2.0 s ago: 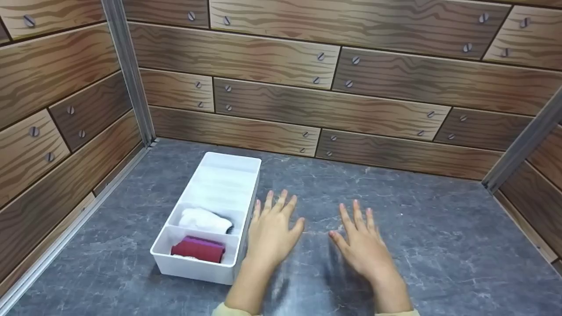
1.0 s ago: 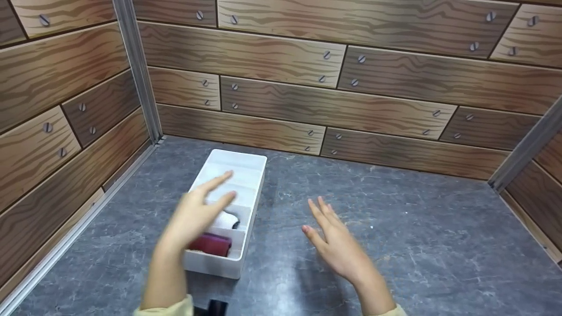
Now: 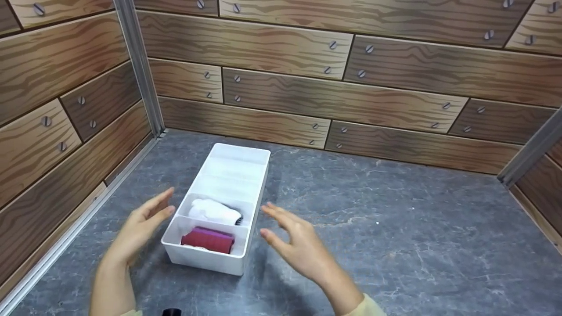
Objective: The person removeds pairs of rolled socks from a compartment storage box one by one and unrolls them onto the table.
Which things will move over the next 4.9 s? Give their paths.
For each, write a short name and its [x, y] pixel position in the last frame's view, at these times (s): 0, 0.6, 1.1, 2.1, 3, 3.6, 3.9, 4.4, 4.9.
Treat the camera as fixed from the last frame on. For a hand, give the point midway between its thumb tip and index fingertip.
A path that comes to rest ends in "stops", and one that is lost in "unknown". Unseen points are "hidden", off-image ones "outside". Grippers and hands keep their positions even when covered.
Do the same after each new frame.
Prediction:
maroon sock with yellow cuff: [209, 240] [209, 240] [202, 238] [204, 238] [203, 236] [205, 233] [207, 229] [217, 223] [269, 215]
maroon sock with yellow cuff: [208, 241] [208, 241] [201, 239] [203, 239] [202, 237] [205, 233] [207, 230] [217, 223] [269, 215]
left hand: [186, 201] [191, 209] stops
right hand: [269, 220] [226, 238] [224, 244] [228, 243] [227, 237] [228, 233] [233, 226] [247, 218] [296, 213]

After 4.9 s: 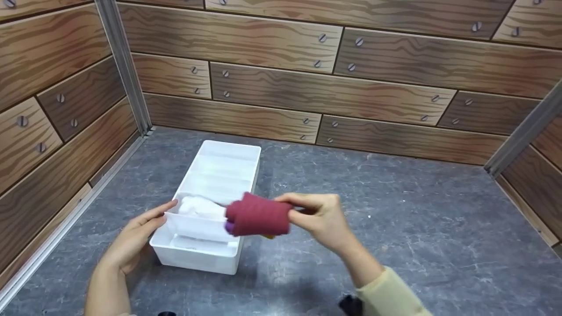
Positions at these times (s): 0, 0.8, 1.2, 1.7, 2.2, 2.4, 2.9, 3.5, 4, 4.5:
maroon sock with yellow cuff: [259, 216] [317, 247] [319, 240] [321, 240] [327, 237] [329, 234] [327, 230] [323, 243] stops
maroon sock with yellow cuff: [259, 217] [317, 249] [319, 242] [321, 242] [328, 238] [332, 234] [330, 230] [323, 240] stops
left hand: [184, 211] [183, 208] [174, 197] [307, 223] [339, 259] [339, 257] [343, 259] [338, 287] [342, 254] [341, 269]
right hand: [288, 210] [340, 241] [344, 236] [343, 238] [344, 236] [346, 238] [340, 230] [339, 228] [338, 226] [335, 227]

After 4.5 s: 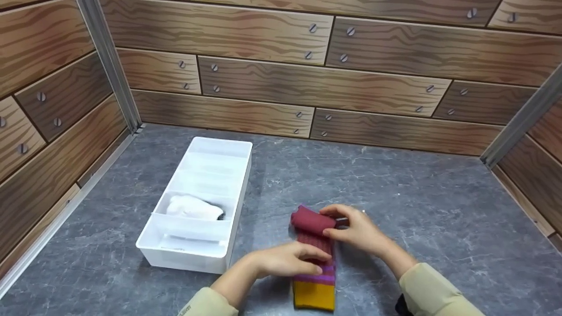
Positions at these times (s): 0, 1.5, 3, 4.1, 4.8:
maroon sock with yellow cuff: [314, 239] [311, 248] [310, 246] [307, 255] [318, 251]
maroon sock with yellow cuff: [314, 233] [311, 248] [310, 246] [307, 255] [320, 253]
left hand: [334, 265] [332, 278] [334, 286] outside [302, 288]
right hand: [328, 223] [333, 215] [327, 207] [325, 225] [356, 236]

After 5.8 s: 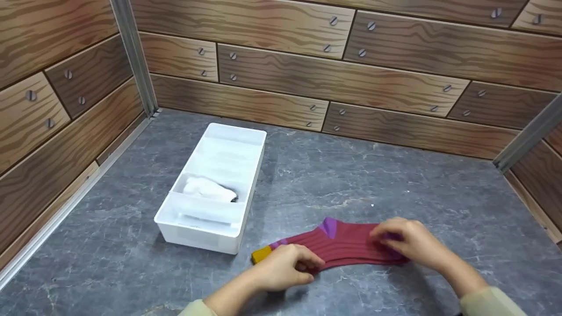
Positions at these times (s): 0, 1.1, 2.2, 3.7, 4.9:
maroon sock with yellow cuff: [338, 243] [334, 242] [321, 233] [292, 236] [329, 237]
maroon sock with yellow cuff: [338, 249] [330, 244] [288, 232] stops
left hand: [326, 272] [318, 206] [331, 251] [278, 264] [320, 268]
right hand: [380, 243] [368, 290] [350, 228] [320, 210] [348, 206]

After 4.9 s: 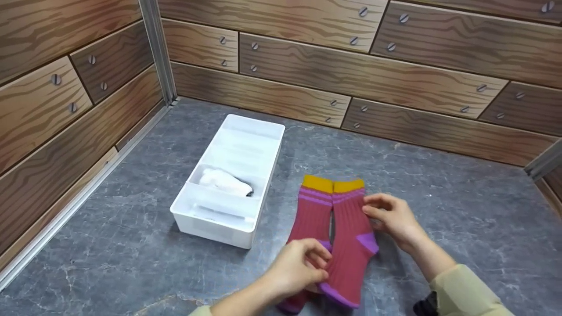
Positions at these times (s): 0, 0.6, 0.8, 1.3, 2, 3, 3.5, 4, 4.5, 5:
maroon sock with yellow cuff: [351, 241] [355, 249] [353, 252] [342, 248] [327, 263] stops
maroon sock with yellow cuff: [310, 228] [310, 228] [311, 231] [303, 237] [288, 237] stops
left hand: [336, 271] [332, 271] [325, 260] [314, 246] [318, 241] [208, 170] [206, 176] stops
right hand: [366, 208] [369, 218] [355, 231] [341, 230] [334, 222] [292, 212] [252, 186] [245, 191] [245, 193] [248, 190]

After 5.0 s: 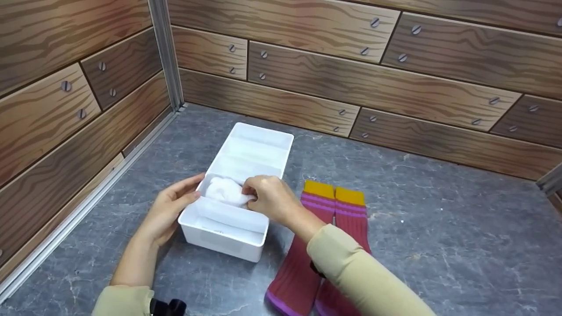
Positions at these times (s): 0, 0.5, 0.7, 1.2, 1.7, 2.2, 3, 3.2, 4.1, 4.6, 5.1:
pair of white socks with black stripes: [227, 190] [233, 188] [236, 186] [241, 181] [284, 176] [400, 214] [433, 284] [432, 284] [430, 277] [429, 275] [430, 271]
left hand: [214, 188] [218, 183] [231, 184] [241, 189] [282, 182] [387, 212] [418, 272] [416, 273] outside outside outside
right hand: [256, 201] [263, 190] [266, 189] [270, 186] [306, 191] [411, 221] [441, 275] [439, 276] [445, 272] [445, 258] [452, 252]

